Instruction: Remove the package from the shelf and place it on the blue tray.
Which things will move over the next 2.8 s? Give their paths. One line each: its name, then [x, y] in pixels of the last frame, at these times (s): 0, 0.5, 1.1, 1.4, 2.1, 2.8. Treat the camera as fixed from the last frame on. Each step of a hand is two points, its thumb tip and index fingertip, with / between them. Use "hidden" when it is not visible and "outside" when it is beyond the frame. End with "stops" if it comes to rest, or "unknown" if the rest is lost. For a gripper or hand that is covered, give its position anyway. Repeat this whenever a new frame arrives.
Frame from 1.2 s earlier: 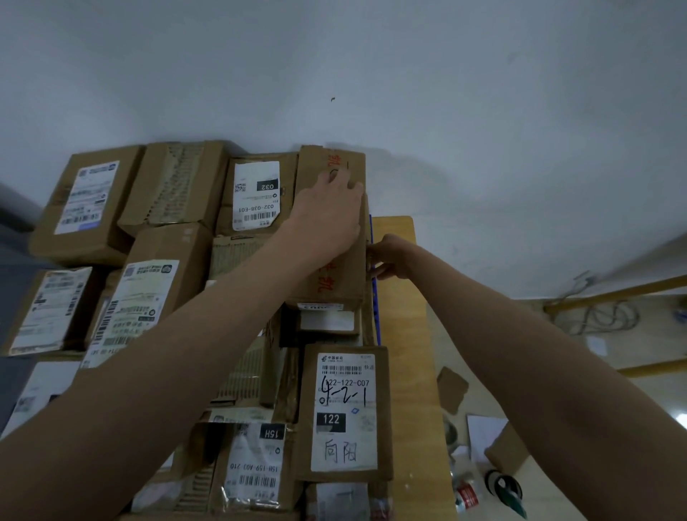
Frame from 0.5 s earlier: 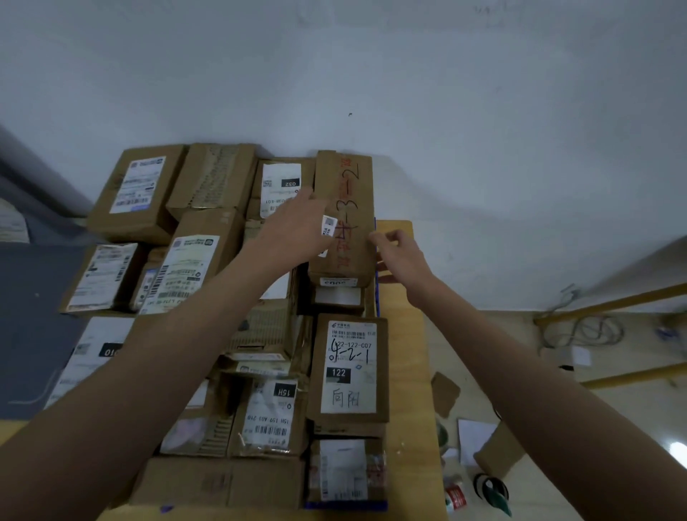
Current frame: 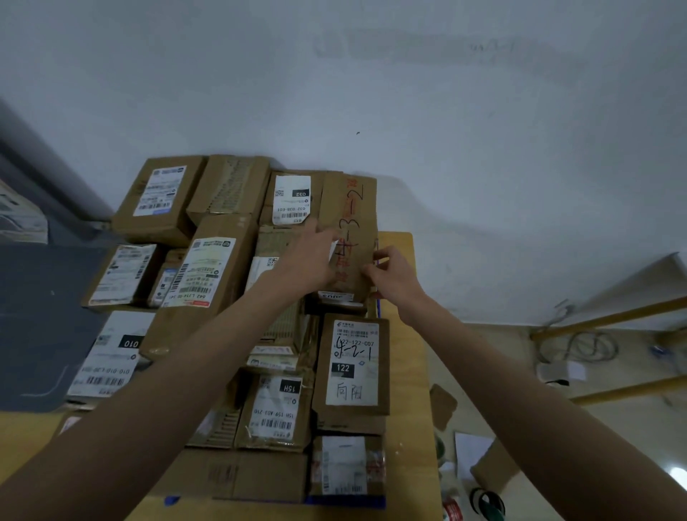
left hand: [336, 275]/[339, 236] [334, 283]/[339, 246] [297, 306]/[300, 279] [287, 340]/[296, 303] [192, 352]/[204, 299] [174, 398]/[176, 320]
right hand: [365, 263]/[372, 254] [363, 271]/[373, 263] [373, 350]/[380, 345] [369, 354]/[381, 343] [272, 358]/[277, 320] [239, 394]/[253, 338]

